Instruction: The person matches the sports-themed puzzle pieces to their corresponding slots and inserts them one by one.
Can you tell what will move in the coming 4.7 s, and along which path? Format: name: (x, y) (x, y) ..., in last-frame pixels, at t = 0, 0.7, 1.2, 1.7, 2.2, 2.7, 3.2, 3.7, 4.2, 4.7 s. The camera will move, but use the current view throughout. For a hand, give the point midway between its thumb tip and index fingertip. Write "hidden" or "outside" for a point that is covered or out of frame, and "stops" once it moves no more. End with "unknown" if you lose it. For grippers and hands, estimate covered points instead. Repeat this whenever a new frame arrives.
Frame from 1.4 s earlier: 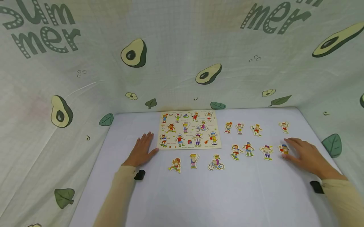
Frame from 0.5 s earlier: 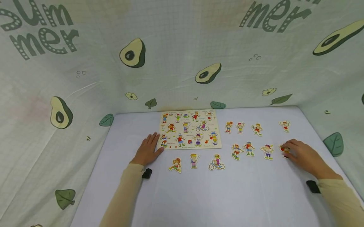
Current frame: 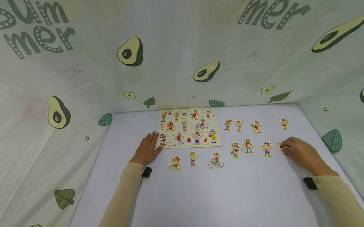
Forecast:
puzzle piece of child in blue cap and yellow shirt: (284, 148) (282, 146) (269, 142) (249, 140) (233, 139) (222, 139) (215, 137) stops
right hand: (288, 151) (289, 147) (274, 142) (253, 139) (236, 139) (224, 139) (217, 138) (214, 137) (214, 136) (221, 135)

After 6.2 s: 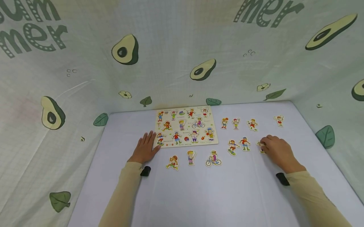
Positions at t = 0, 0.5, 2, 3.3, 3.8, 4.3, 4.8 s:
puzzle piece of child in white shirt and purple trousers: (262, 147) (260, 145) (220, 140) (195, 136) stops
right hand: (265, 148) (264, 144) (221, 140) (196, 136) (194, 137) (200, 136) (226, 138)

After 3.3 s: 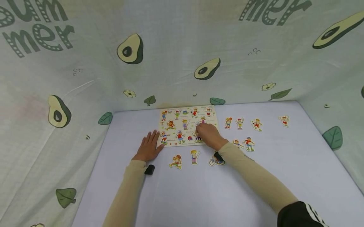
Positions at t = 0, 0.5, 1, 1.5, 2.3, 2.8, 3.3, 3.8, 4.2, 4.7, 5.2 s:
puzzle piece of skater in red shirt and blue trousers: (249, 144) (249, 144) (249, 144) (249, 144) (249, 144) (249, 144) (247, 143) (235, 138) (223, 136) (206, 134) (193, 134)
right hand: (199, 136) (197, 137) (204, 135) (229, 138) (253, 145) (253, 145) (251, 144) (238, 139) (225, 136) (207, 135) (195, 134)

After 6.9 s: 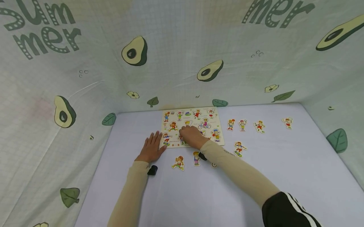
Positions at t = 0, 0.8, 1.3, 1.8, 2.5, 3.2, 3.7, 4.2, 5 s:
puzzle piece of child on green skateboard: (239, 149) (239, 149) (239, 149) (239, 149) (239, 151) (236, 146) (220, 140) (200, 138) (174, 138)
right hand: (182, 139) (196, 134) (219, 137) (237, 145) (242, 150) (239, 145) (221, 138) (199, 138) (171, 138)

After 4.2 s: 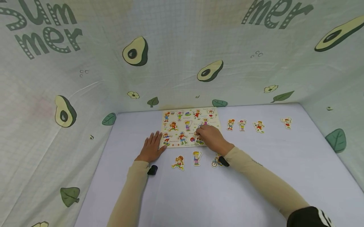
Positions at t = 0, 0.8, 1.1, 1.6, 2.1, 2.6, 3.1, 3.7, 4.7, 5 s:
puzzle piece of child on green skateboard: (200, 137) (174, 137) (169, 138) stops
right hand: (199, 138) (171, 138) (168, 137) (166, 137) (165, 137) (165, 136) (179, 136) (207, 143) (220, 163) (220, 162)

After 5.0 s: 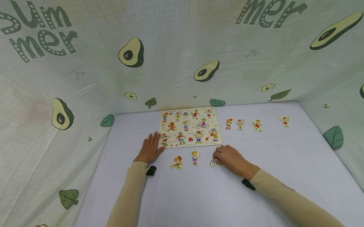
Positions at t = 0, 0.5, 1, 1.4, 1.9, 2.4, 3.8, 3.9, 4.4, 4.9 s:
puzzle piece of child riding a bicycle: (217, 160) (214, 147) (209, 127) (203, 124) stops
right hand: (218, 162) (216, 148) (211, 129) (206, 125) (204, 124) (202, 123) (200, 124) (201, 124) (197, 133) (193, 158)

